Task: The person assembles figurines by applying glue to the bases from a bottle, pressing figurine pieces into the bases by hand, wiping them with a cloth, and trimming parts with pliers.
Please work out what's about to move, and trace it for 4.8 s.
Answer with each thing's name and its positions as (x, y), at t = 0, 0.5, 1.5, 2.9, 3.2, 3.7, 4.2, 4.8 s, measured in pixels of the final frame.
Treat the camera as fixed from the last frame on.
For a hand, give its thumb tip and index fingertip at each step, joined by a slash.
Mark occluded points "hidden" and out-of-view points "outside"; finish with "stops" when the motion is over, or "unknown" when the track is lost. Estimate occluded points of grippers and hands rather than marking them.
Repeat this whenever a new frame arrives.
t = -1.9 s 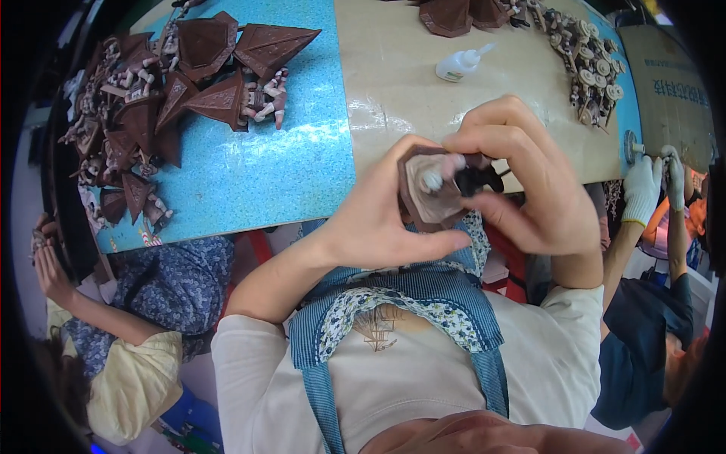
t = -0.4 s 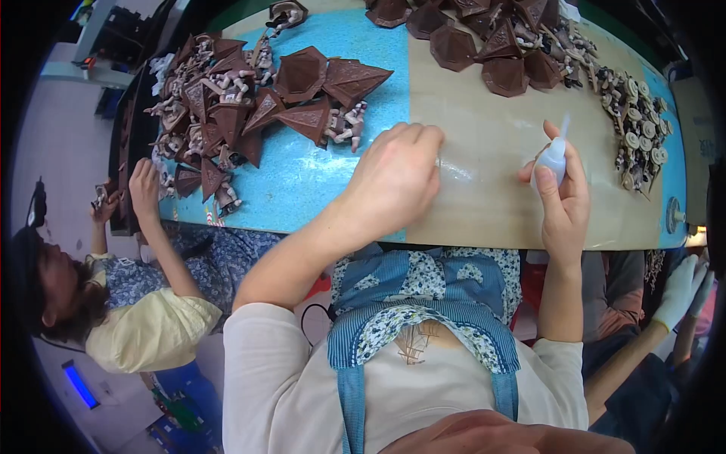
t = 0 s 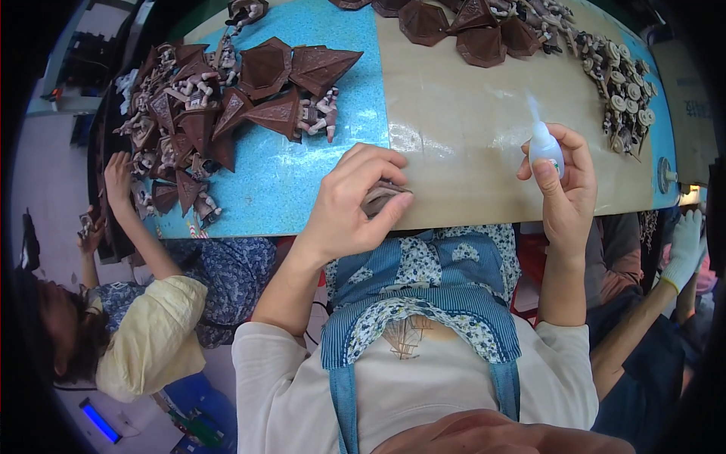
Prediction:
small white glue bottle: (544, 152) (546, 205) (516, 239) (530, 179) (494, 92) (473, 87) stops
brown pyramid base: (382, 197) (415, 217) hidden (422, 206) (404, 180) (392, 163) (440, 158) (399, 168)
small warrior figurine: hidden hidden hidden hidden hidden (605, 108) (550, 137) (541, 164)
left hand: (402, 190)/(396, 179) (431, 209)/(443, 180) unknown
right hand: (536, 163)/(539, 128) (531, 226)/(548, 175) (510, 252)/(521, 226) (517, 193)/(532, 148) (489, 103)/(489, 72) (591, 108)/(606, 85) (550, 147)/(558, 122) (525, 175)/(537, 150)

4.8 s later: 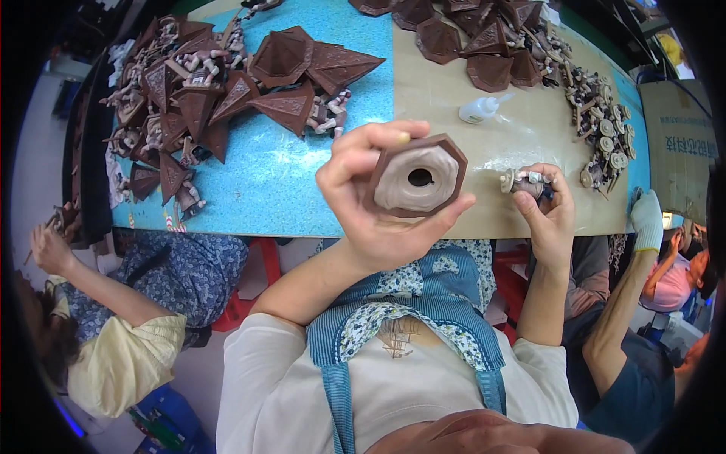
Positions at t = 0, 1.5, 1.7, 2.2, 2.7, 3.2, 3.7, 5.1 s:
small white glue bottle: (480, 110) (480, 110) (480, 110) (480, 110) (480, 110) (476, 113) (499, 140) (510, 250)
brown pyramid base: (417, 178) (460, 245) (459, 237) (458, 215) (411, 223) (208, 35) hidden hidden
small warrior figurine: (529, 184) (486, 257) (492, 241) (493, 208) (448, 213) hidden hidden hidden
brown pyramid base: hidden hidden hidden hidden hidden hidden outside (439, 234)
left hand: (466, 210)/(374, 153) (473, 281)/(483, 216) (473, 285)/(484, 212) (477, 239)/(467, 178) (426, 273)/(423, 183) (225, 32)/outside (347, 5)/outside (454, 286)/(463, 216)
right hand: (513, 193)/(525, 171) (475, 263)/(484, 244) (481, 254)/(486, 227) (484, 222)/(493, 190) (475, 237)/(469, 191) (465, 124)/(474, 100) (487, 145)/(495, 127) (496, 264)/(510, 234)

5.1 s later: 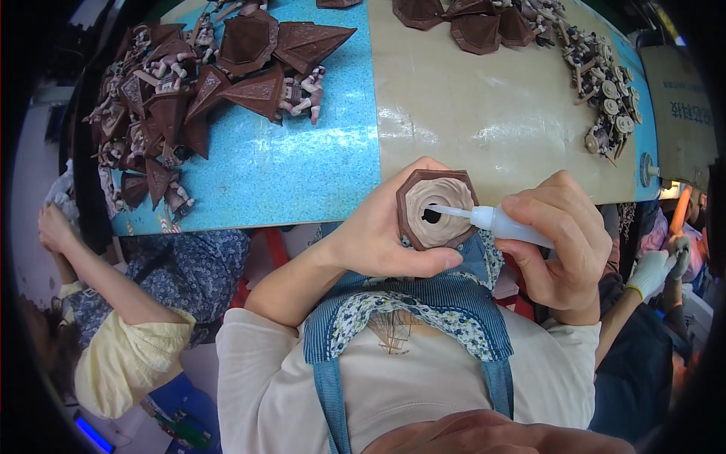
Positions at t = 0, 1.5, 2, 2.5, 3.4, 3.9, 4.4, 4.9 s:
small white glue bottle: (516, 226) (502, 80) stops
brown pyramid base: (437, 210) (376, 110) (385, 132) (437, 136) (434, 169) (412, 175) (470, 205) (475, 217)
small warrior figurine: hidden hidden (603, 66) (529, 141) (494, 194) (489, 191) (516, 211) (505, 228)
left hand: (455, 267)/(462, 189) (402, 152)/(350, 55) (419, 170)/(345, 75) (466, 180)/(413, 95) (475, 225)/(456, 142) (466, 211)/(446, 161) (490, 251)/(486, 172) (486, 258)/(492, 181)
right hand: (501, 242)/(514, 208) (554, 99)/(554, 58) (602, 68)/(604, 50) (536, 162)/(531, 137) (510, 196)/(485, 175) (474, 212)/(487, 171) (499, 224)/(512, 199) (499, 237)/(503, 210)

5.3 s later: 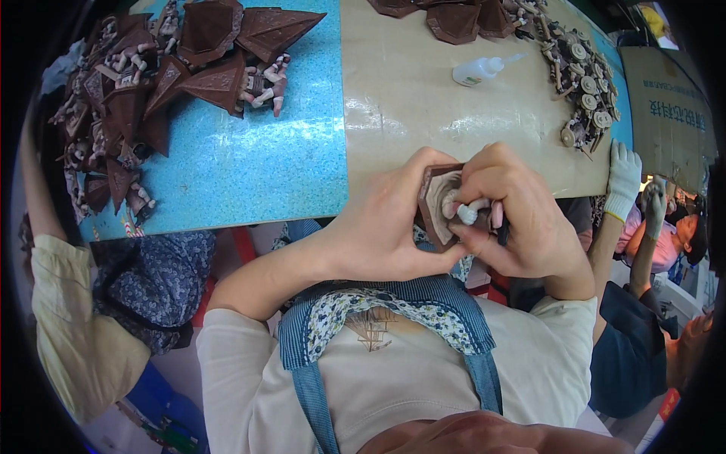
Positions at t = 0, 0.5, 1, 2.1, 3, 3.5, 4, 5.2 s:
small white glue bottle: (476, 72) (476, 72) (476, 72) (476, 72) (522, 121) (515, 210) (508, 218) (473, 59)
brown pyramid base: (439, 204) (440, 201) (432, 183) hidden hidden hidden hidden hidden
small warrior figurine: (476, 213) (480, 191) (475, 171) hidden hidden hidden hidden hidden
brown pyramid base: hidden hidden hidden hidden (409, 121) (421, 196) hidden (351, 122)
left hand: (458, 254)/(460, 175) (467, 258)/(465, 179) (469, 230)/(453, 151) outside (421, 143)/(410, 82) (445, 248)/(434, 158) unknown
right hand: (464, 227)/(470, 199) (492, 210)/(474, 163) (475, 193)/(469, 145) (471, 112)/(500, 62) (514, 127)/(508, 100) (495, 223)/(515, 187) (494, 231)/(508, 199) (560, 114)/(574, 96)

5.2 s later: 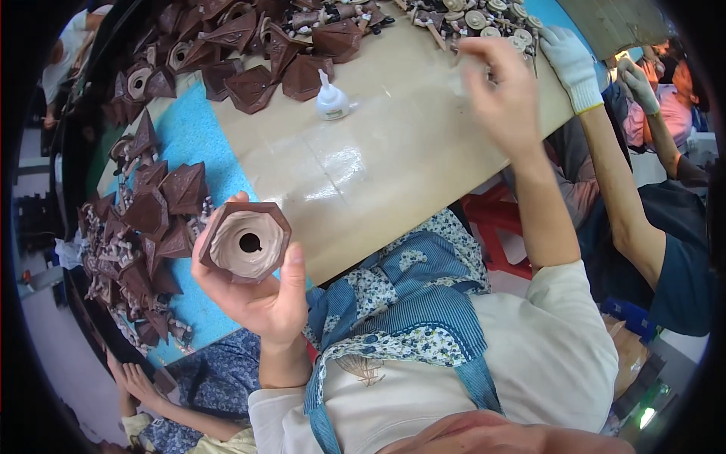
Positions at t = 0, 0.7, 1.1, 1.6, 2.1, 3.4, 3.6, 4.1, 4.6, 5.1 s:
brown pyramid base: (246, 242) (296, 226) (311, 237) (315, 242) (327, 241) (340, 242) (349, 241) (361, 246) (357, 248) (337, 244)
small warrior figurine: hidden (451, 139) (385, 212) (388, 209) (403, 210) (380, 223) (378, 244) (377, 269) (374, 260) (338, 239)
left hand: (299, 244)/(210, 219) (346, 249)/(261, 207) (368, 252)/(309, 204) (380, 256)/(315, 207) (372, 281)/(319, 209) (385, 281)/(330, 203) (388, 272)/(336, 202) (396, 273)/(347, 209) (398, 277)/(359, 210) (385, 274)/(345, 201)
right hand: (460, 74)/(460, 45) (451, 151)/(449, 121) (382, 236)/(373, 196) (384, 230)/(377, 192) (394, 235)/(383, 197) (377, 247)/(358, 215) (380, 255)/(348, 236) (387, 276)/(358, 256) (380, 259)/(350, 252) (373, 242)/(317, 230)

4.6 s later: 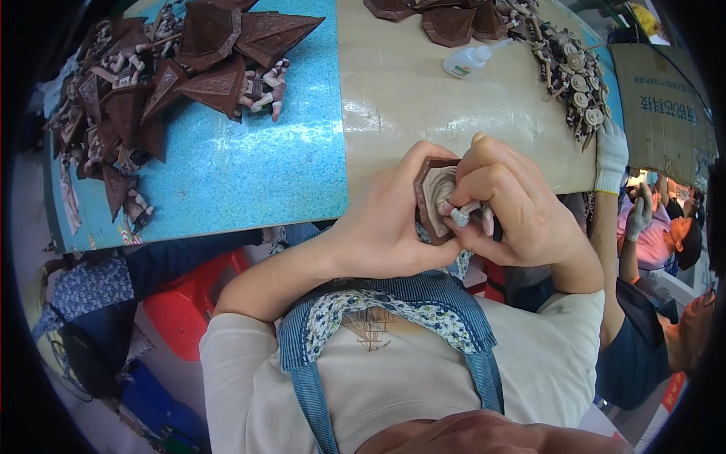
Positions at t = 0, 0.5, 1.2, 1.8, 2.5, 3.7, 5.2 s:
brown pyramid base: (436, 197) (424, 184) (420, 204) (434, 198) (436, 209) (435, 200) (424, 218)
small warrior figurine: (468, 216) (464, 179) (452, 193) (477, 208) (474, 205) (478, 211) (392, 198)
left hand: (460, 242)/(459, 164) (459, 233)/(451, 149) (415, 234)/(445, 164) (448, 237)/(448, 151) (448, 235)/(457, 161) (451, 242)/(454, 160) (393, 264)/(446, 194)
right hand: (460, 218)/(465, 197) (484, 199)/(462, 159) (466, 210)/(439, 174) (495, 252)/(476, 237) (488, 230)/(463, 205) (485, 260)/(501, 190) (540, 127)/(535, 140)

